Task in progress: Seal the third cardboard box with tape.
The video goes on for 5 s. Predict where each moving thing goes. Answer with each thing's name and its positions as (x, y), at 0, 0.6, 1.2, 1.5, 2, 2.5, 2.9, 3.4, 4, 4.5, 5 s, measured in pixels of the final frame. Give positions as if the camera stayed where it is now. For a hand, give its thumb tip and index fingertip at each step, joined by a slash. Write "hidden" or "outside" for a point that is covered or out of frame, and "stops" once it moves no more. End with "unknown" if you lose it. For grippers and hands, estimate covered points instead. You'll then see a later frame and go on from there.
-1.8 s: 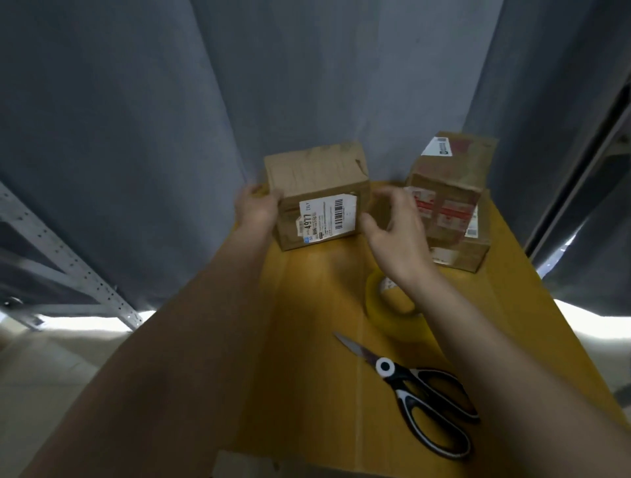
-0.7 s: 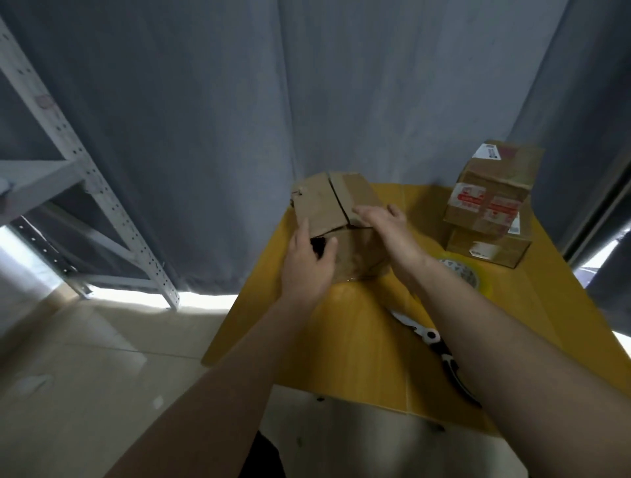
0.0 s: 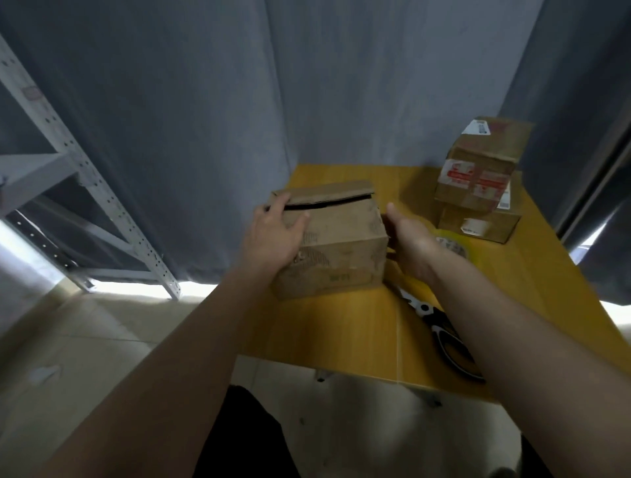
brown cardboard box with loose flaps: (329, 239) (344, 238) (368, 236) (368, 236) (374, 228) stops
yellow packing tape roll: (451, 251) (451, 251) (450, 255) (463, 237) (444, 232) (431, 249) (431, 254) (440, 257) (441, 246) (451, 219) (447, 221)
left hand: (307, 210)/(289, 194) (314, 211)/(296, 189) (326, 216)/(313, 196) (315, 220)/(314, 198) (334, 200)/(311, 176) (392, 194)/(399, 209) (388, 220)/(389, 204) (409, 227)/(401, 208) (382, 221)/(396, 217) (459, 267)/(404, 235) (440, 231)/(427, 238)
right hand: (389, 205)/(365, 221) (391, 236)/(380, 222) (427, 274)/(435, 261) (443, 229)/(446, 235) (471, 194)/(446, 201) (439, 215)/(413, 225) (439, 222)/(421, 245) (452, 211)/(432, 240) (473, 221)/(462, 247) (487, 229)/(432, 218) (494, 212)/(444, 213)

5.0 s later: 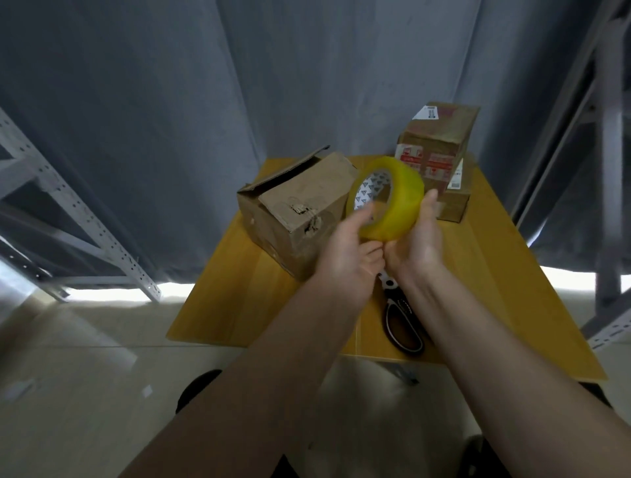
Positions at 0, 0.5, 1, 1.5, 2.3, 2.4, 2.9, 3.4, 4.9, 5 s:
yellow packing tape roll: (385, 199) (361, 223) (361, 215) (354, 229) (359, 229) (359, 230) (365, 226) (370, 217) (355, 230) (355, 231)
left hand: (382, 210)/(374, 218) (357, 188)/(375, 211) (382, 233)/(344, 193) (352, 204)/(367, 212) (375, 235)/(373, 217) (374, 238)/(375, 219) (372, 254)/(376, 227) (375, 245)/(367, 221) (326, 200)/(391, 233) (329, 200)/(392, 231)
right hand: (433, 189)/(391, 194) (372, 210)/(371, 236) (378, 185)/(351, 205) (361, 249)/(347, 219) (367, 262)/(351, 229) (367, 260)/(350, 229) (365, 223)/(349, 217) (365, 180)/(351, 205) (389, 260)/(360, 225) (388, 256)/(362, 227)

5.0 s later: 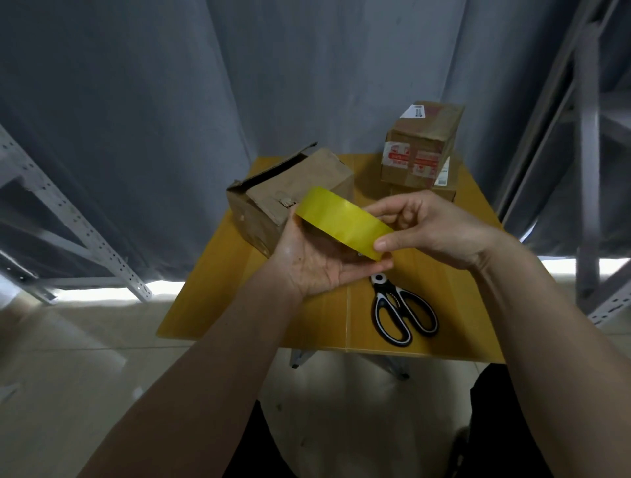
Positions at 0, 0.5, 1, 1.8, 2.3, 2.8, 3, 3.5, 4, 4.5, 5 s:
yellow packing tape roll: (344, 225) (344, 219) (343, 219) (339, 219) (353, 220) (340, 234) (337, 243) (342, 225) (367, 177) (359, 166) (364, 151)
left hand: (318, 195)/(380, 225) (333, 176)/(325, 177) (353, 195)/(328, 173) (322, 176)/(345, 205) (357, 198)/(342, 188) (321, 198)/(349, 224) (320, 204)/(347, 233) (333, 192)/(338, 205) (355, 144)/(376, 173) (361, 167)/(356, 152) (360, 130)/(370, 156)
right hand: (375, 248)/(350, 221) (343, 179)/(340, 204) (355, 181)/(340, 194) (333, 205)/(324, 217) (366, 175)/(344, 209) (332, 231)/(324, 226) (330, 212)/(327, 234) (338, 198)/(320, 212) (365, 148)/(357, 172) (368, 141)/(340, 151) (374, 126)/(356, 132)

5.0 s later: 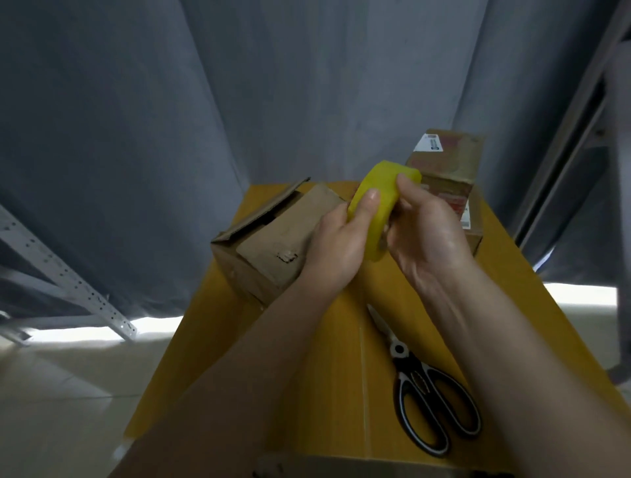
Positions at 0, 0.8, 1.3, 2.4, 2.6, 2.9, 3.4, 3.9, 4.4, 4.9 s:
yellow packing tape roll: (382, 205) (368, 270) (364, 290) (362, 296) (361, 297) (361, 295) (366, 295) (366, 294) (394, 282) (392, 288)
left hand: (378, 185)/(386, 207) (360, 196)/(354, 249) (362, 227)/(350, 271) (355, 234)/(356, 260) (355, 235)/(356, 260) (353, 231)/(355, 256) (356, 231)/(354, 254) (355, 231)/(356, 258) (383, 258)/(385, 247) (380, 271)/(377, 263)
right hand: (393, 175)/(371, 183) (372, 259)/(367, 261) (369, 278)/(359, 282) (375, 273)/(375, 289) (369, 272)/(376, 298) (373, 271)/(369, 289) (381, 271)/(378, 291) (386, 284)/(360, 279) (383, 278)/(388, 276) (374, 285)/(390, 284)

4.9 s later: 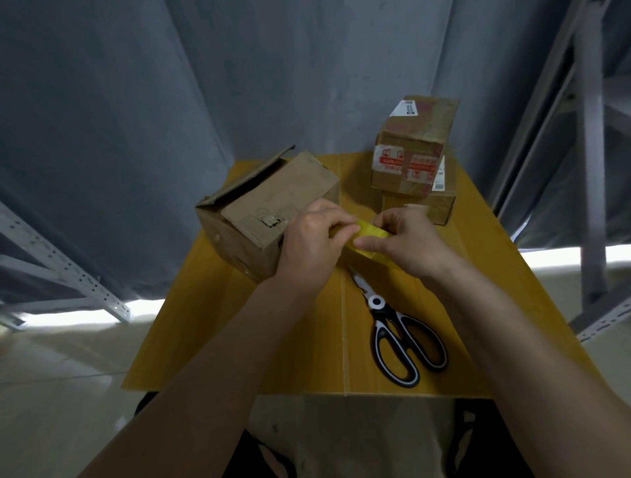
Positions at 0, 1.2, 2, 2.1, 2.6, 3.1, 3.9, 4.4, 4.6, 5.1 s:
yellow packing tape roll: (367, 241) (365, 228) (358, 238) (357, 241) (359, 246) (358, 246) (361, 242) (358, 241) (375, 219) (374, 206)
left hand: (354, 226)/(352, 219) (348, 228)/(343, 219) (336, 231)/(337, 228) (337, 232)/(337, 232) (341, 236)/(338, 224) (336, 239)/(337, 242) (348, 230)/(343, 230) (326, 205)/(327, 207) (326, 196)/(330, 198) (306, 196)/(318, 202)
right hand: (349, 239)/(365, 240) (343, 233)/(361, 216) (341, 254)/(357, 223) (339, 257)/(355, 228) (341, 259)/(356, 239) (340, 265)/(354, 231) (345, 259)/(355, 231) (355, 263)/(364, 232) (377, 229)/(405, 200) (393, 210)/(400, 182)

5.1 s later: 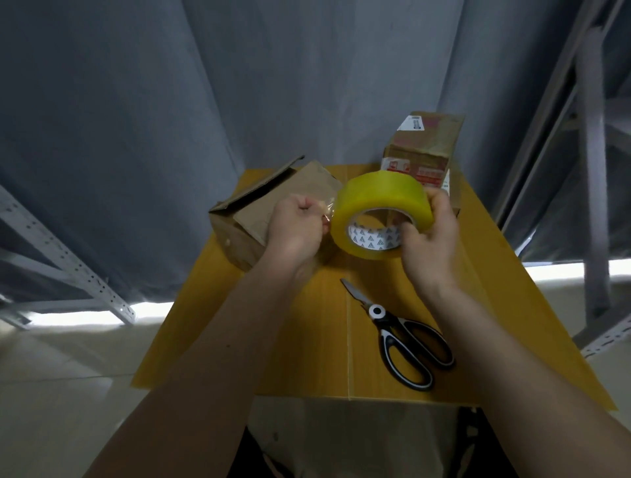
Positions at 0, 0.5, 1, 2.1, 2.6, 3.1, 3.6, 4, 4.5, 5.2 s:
yellow packing tape roll: (382, 215) (386, 216) (411, 220) (381, 204) (391, 219) (362, 234) (356, 248) (353, 258) (351, 263) (348, 262)
left hand: (316, 204)/(328, 210) (318, 210)/(319, 208) (355, 252)/(352, 239) (283, 197)/(293, 212) (278, 194)/(277, 211) (274, 186)/(263, 196) (284, 192)/(269, 195) (285, 201)/(271, 201) (285, 217)/(258, 158) (288, 248)/(297, 232)
right hand: (399, 219)/(407, 193) (408, 221)/(410, 192) (409, 205)/(408, 199) (388, 207)/(387, 192) (396, 225)/(396, 221) (364, 249)/(370, 231) (364, 264)/(372, 247) (361, 273)/(370, 260) (359, 278)/(367, 265) (356, 276)/(364, 265)

